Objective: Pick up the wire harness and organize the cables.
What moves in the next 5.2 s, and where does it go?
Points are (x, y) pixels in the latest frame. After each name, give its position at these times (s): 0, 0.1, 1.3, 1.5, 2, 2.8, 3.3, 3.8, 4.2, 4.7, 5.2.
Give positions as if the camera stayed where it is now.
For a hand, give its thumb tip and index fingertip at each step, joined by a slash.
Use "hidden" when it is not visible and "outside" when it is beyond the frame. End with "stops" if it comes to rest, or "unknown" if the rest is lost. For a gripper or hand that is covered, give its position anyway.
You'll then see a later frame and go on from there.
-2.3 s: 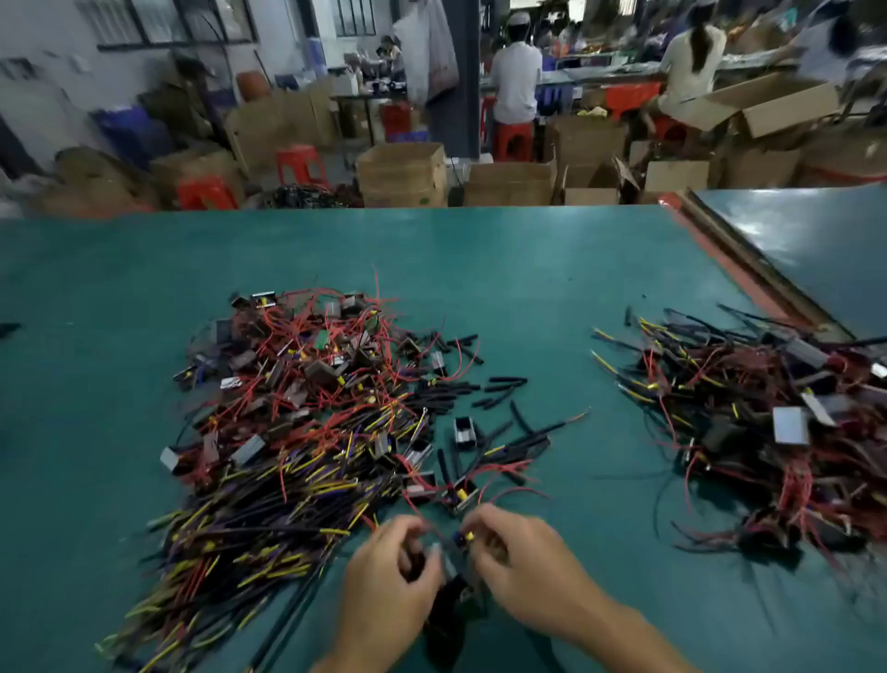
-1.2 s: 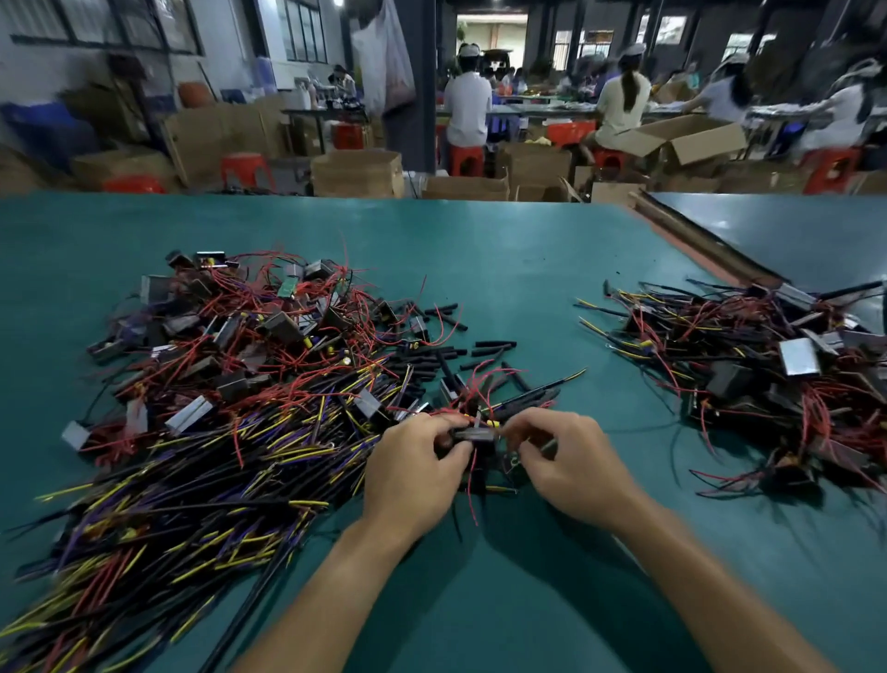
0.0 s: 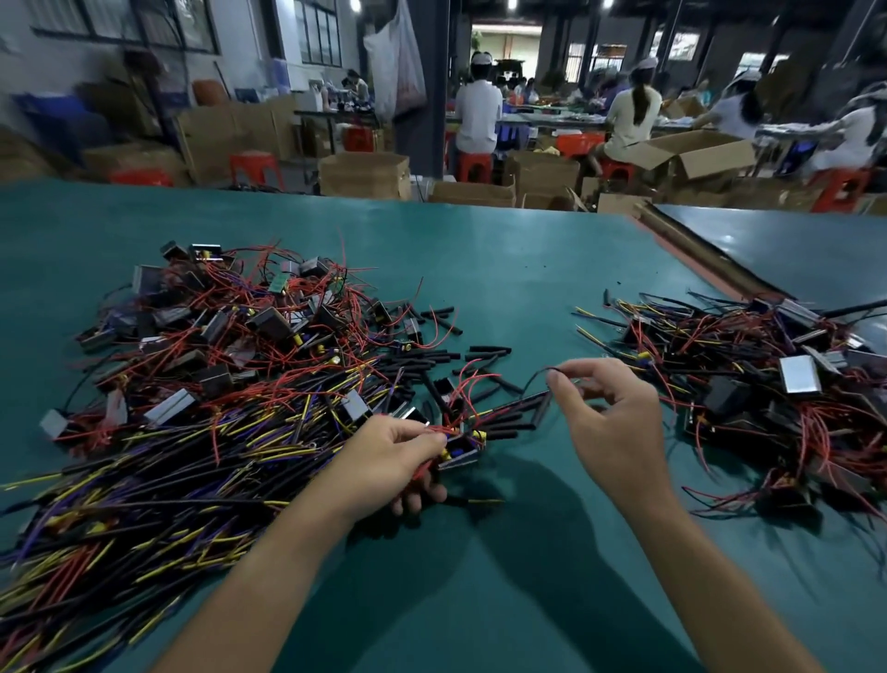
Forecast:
metal-cased module with red wires: (455, 454) (462, 480) (467, 527) (468, 526) (460, 525) (461, 539) stops
small circuit board with wires: (478, 437) (478, 436) (520, 440) (538, 472) (539, 469) (555, 481) (543, 470) (528, 484) (521, 518) (515, 512) (513, 521)
left hand: (443, 435)/(450, 459) (451, 449)/(449, 478) (487, 463)/(464, 420) (492, 467)/(490, 459) (468, 443)/(466, 461) (455, 443)/(432, 374) (541, 496)/(536, 444) (497, 456)/(493, 438) (476, 442)/(496, 442) (497, 458)/(495, 459) (511, 461)/(517, 434)
right hand: (553, 374)/(553, 377) (548, 384)/(548, 385) (523, 441)/(512, 431) (545, 426)/(538, 418) (548, 443)/(552, 453) (570, 471)/(556, 480) (551, 439)/(546, 433) (530, 412)/(524, 416) (512, 439)/(508, 446) (518, 434)/(520, 447) (515, 459)/(513, 457)

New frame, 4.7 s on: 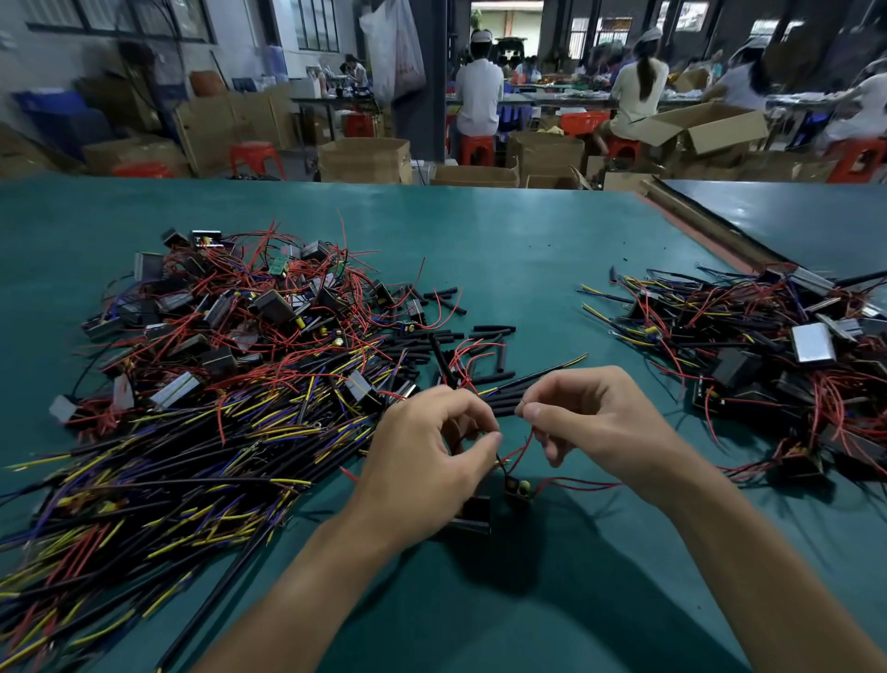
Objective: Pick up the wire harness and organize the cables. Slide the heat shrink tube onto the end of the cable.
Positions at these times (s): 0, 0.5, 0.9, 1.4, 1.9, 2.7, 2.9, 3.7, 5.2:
metal-cased module with red wires: (471, 515) (471, 516) (478, 519) (475, 517) (463, 520) (465, 521) (468, 525) (464, 534) (449, 525)
small circuit board with wires: (518, 487) (516, 495) (518, 502) (514, 502) (484, 504) (484, 504) (485, 507) stops
left hand: (500, 433)/(497, 434) (514, 436)/(519, 409) (517, 456)/(532, 445) (533, 464)/(526, 453) (519, 446)/(525, 454) (507, 431)/(511, 440) (511, 439)/(514, 441) (515, 449)/(517, 461) (491, 438)/(500, 436)
right hand: (521, 409)/(522, 421) (518, 434)/(515, 431) (518, 452)/(524, 439) (518, 447)/(528, 444) (524, 454)/(520, 450) (516, 430)/(514, 434) (512, 432)/(526, 460) (511, 427)/(527, 450) (519, 386)/(506, 392)

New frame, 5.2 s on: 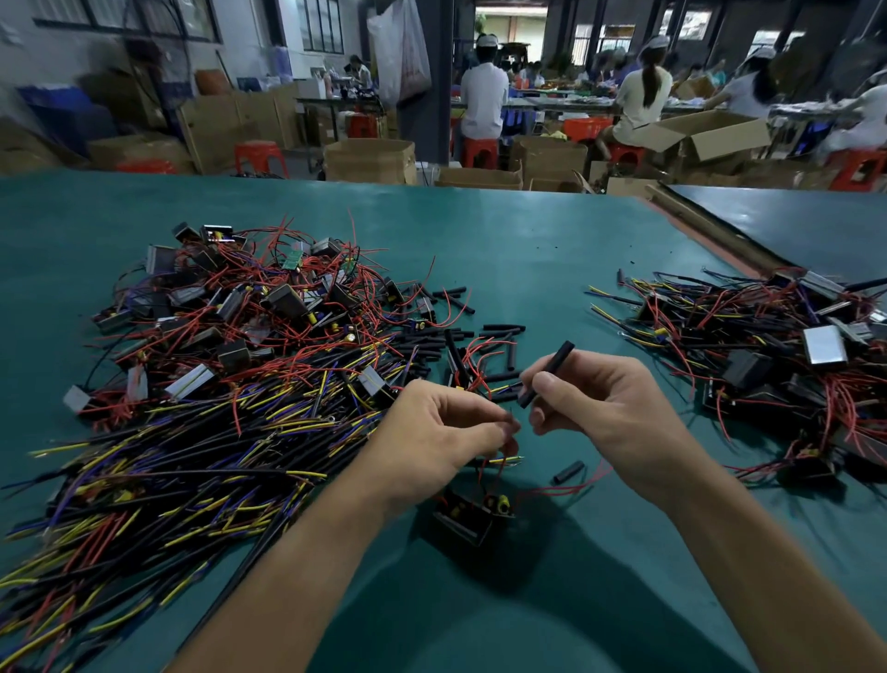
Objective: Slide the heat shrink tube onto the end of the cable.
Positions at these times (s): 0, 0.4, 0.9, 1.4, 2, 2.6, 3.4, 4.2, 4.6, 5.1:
metal-cased module with red wires: (464, 519) (463, 517) (460, 517) (474, 501) (473, 501) (476, 505) (468, 503) (455, 506) stops
small circuit board with wires: (499, 505) (499, 503) (498, 503) (505, 485) (505, 485) (504, 486) (497, 482) (492, 502) stops
black heat shrink tube: (546, 373) (539, 379) (525, 400) (512, 416) (501, 441) (503, 442) (493, 452) (500, 481) (497, 470) (493, 465)
black heat shrink tube: hidden hidden hidden hidden hidden hidden (515, 352) (524, 424) (522, 419) (532, 376)
short black heat shrink tube: (567, 473) (634, 538) (713, 633) hidden hidden hidden hidden hidden hidden hidden
left hand: (508, 433)/(517, 430) (513, 437)/(527, 434) (512, 455)/(507, 418) (502, 467)/(501, 428) (503, 454)/(507, 430) (505, 470)/(508, 453) (489, 423)/(494, 429) (481, 411)/(501, 407) (483, 407)/(492, 416) (495, 421)/(495, 414)
right hand: (539, 381)/(524, 387) (522, 382)/(525, 403) (503, 402)/(522, 428) (491, 429)/(521, 451) (473, 474)/(509, 479) (543, 388)/(521, 383) (539, 364)/(526, 367) (508, 421)/(504, 414) (499, 406)/(501, 415) (516, 372)/(514, 375)

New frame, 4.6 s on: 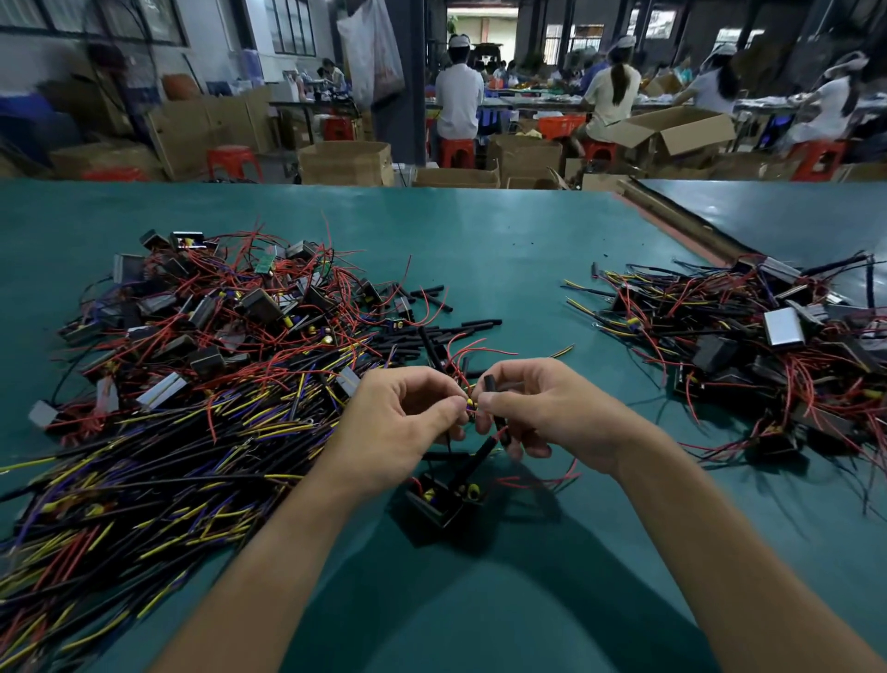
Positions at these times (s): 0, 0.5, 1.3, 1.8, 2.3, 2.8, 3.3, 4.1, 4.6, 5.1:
black heat shrink tube: (498, 411) (504, 369) (492, 407) (502, 362) (500, 367) (488, 381) (493, 378) (482, 383) (484, 385) (493, 392)
left hand: (458, 401)/(467, 409) (470, 414)/(470, 407) (477, 400)/(471, 413) (481, 417)/(478, 412) (473, 407)/(476, 412) (471, 438)/(475, 409) (453, 407)/(478, 414) (466, 423)/(463, 401) (471, 437)/(464, 445) (478, 434)/(478, 456)
right hand: (474, 400)/(476, 408) (489, 365)/(488, 368) (476, 417)/(459, 401) (498, 353)/(486, 356) (495, 359)/(484, 361) (483, 382)/(473, 379) (486, 377)/(480, 375) (472, 381)/(472, 382) (476, 380)/(478, 381) (485, 395)/(481, 395)

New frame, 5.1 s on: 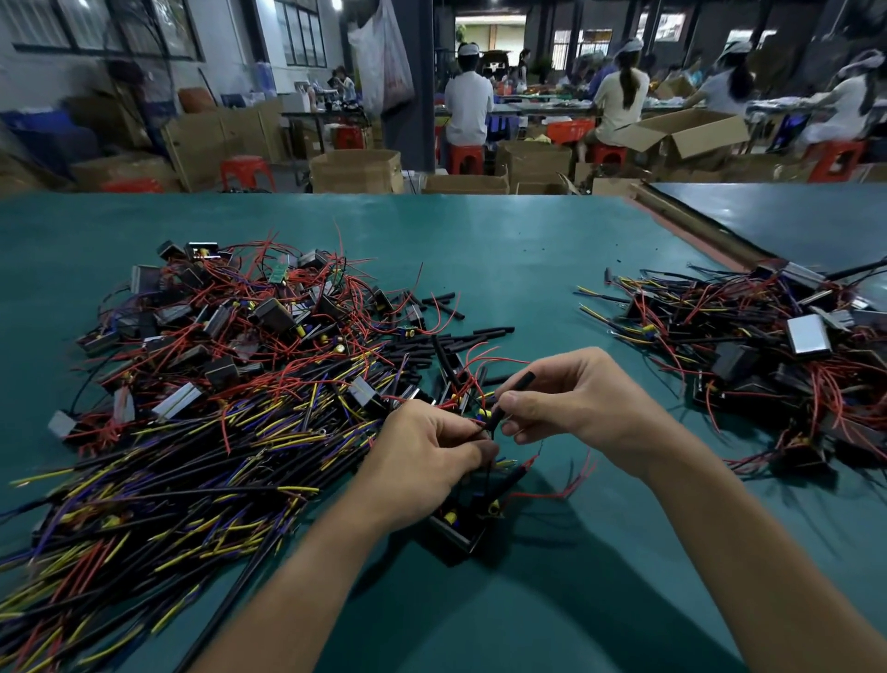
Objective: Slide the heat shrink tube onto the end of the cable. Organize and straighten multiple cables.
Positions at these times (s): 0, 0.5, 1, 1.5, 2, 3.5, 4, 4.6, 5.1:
metal-cased module with red wires: (457, 527) (462, 531) (466, 533) (482, 506) (487, 502) hidden (488, 505) (475, 504) (463, 525)
small circuit board with wires: (492, 508) (494, 508) (499, 492) (504, 475) (508, 469) hidden hidden hidden hidden
black heat shrink tube: (502, 486) (501, 486) (509, 483) (535, 487) (538, 484) hidden (538, 490) (511, 439) (503, 455)
black heat shrink tube: (509, 402) (510, 403) (508, 408) (512, 410) (512, 422) hidden (516, 446) (473, 432) (467, 443)
black cable with yellow and purple leads: hidden hidden hidden hidden hidden hidden (330, 365) (564, 324) (550, 308)
left hand: (493, 445)/(493, 468) (504, 444)/(475, 464) (498, 448)/(468, 464) (519, 444)/(487, 449) (506, 464)/(489, 463) unknown
right hand: (500, 405)/(497, 406) (499, 403)/(500, 407) (500, 407)/(501, 409) (500, 413)/(498, 411) (499, 429)/(500, 426) (259, 438)/(274, 446) (351, 367)/(344, 370) (539, 360)/(541, 346) (520, 357)/(537, 357)

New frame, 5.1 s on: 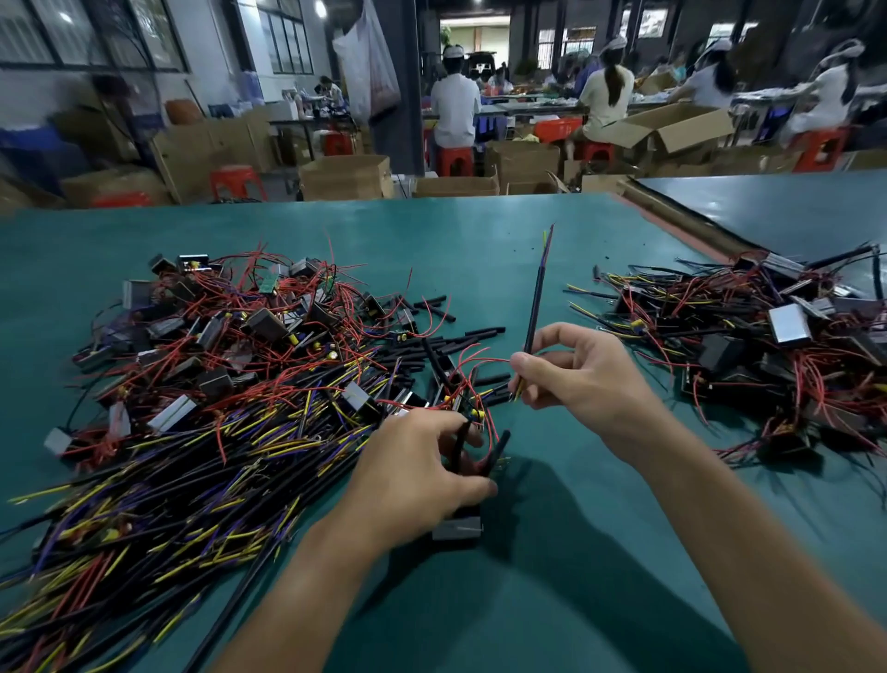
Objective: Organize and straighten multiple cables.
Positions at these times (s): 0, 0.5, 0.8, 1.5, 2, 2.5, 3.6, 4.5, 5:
metal-cased module with red wires: (457, 525) (462, 521) (465, 512) (464, 522) (454, 557) (457, 554) (459, 545) (465, 535) (474, 540)
black heat shrink tube: (495, 454) (492, 451) (509, 442) (503, 453) (492, 471) (481, 489) (475, 467) (472, 458) (482, 475)
black heat shrink tube: (459, 444) (460, 448) (472, 439) (469, 448) hidden hidden (444, 493) (443, 484) (457, 505)
black cable with yellow and purple leads: (535, 308) (542, 310) (556, 301) (541, 313) (555, 313) (541, 322) (556, 320) (561, 333) (489, 402)
left hand: (496, 486)/(474, 452) (486, 502)/(479, 463) (513, 453)/(482, 457) (507, 477)/(492, 471) (519, 458)/(522, 445) (502, 437)/(502, 451) (490, 418)/(494, 422) (481, 408)/(488, 406) (498, 415)/(505, 414)
right hand: (508, 357)/(525, 356) (522, 346)/(545, 351) (529, 342)/(545, 343) (515, 382)/(512, 355) (518, 381)/(518, 358) (505, 400)/(501, 368) (493, 380)/(500, 368) (493, 369)/(517, 402) (484, 394)/(491, 413)

